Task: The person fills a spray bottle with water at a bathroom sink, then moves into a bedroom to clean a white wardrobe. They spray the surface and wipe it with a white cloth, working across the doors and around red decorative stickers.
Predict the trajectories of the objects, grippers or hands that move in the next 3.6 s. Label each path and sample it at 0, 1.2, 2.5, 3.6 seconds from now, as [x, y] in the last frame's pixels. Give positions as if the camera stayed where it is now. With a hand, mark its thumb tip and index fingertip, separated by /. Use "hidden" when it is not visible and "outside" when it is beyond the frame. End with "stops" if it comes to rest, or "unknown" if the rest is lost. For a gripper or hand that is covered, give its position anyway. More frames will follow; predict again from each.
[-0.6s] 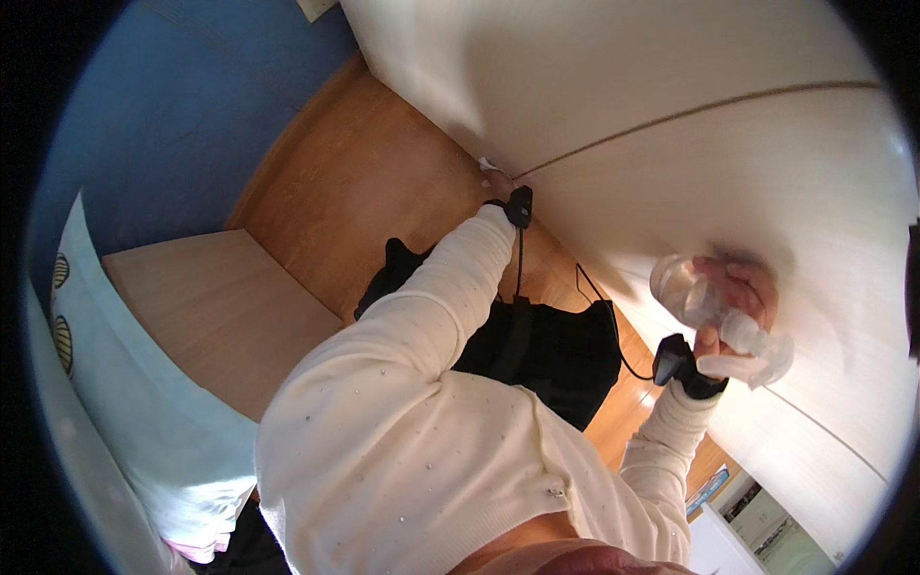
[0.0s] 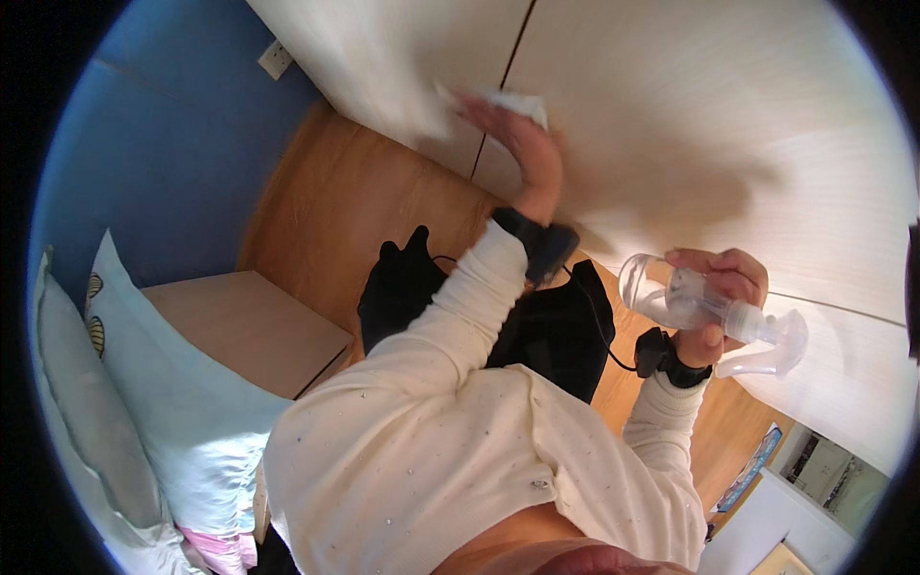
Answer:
clear spray bottle: [710, 309] [719, 349] [704, 342] [688, 320]
white cloth: [503, 105] [642, 187] [737, 142] [714, 240]
left hand: [510, 105]/[463, 96] [645, 185]/[674, 209] [725, 169]/[752, 164] [674, 275]/[729, 252]
right hand: [715, 332]/[709, 271] [724, 359]/[722, 323] [706, 339]/[705, 319] [674, 314]/[700, 292]

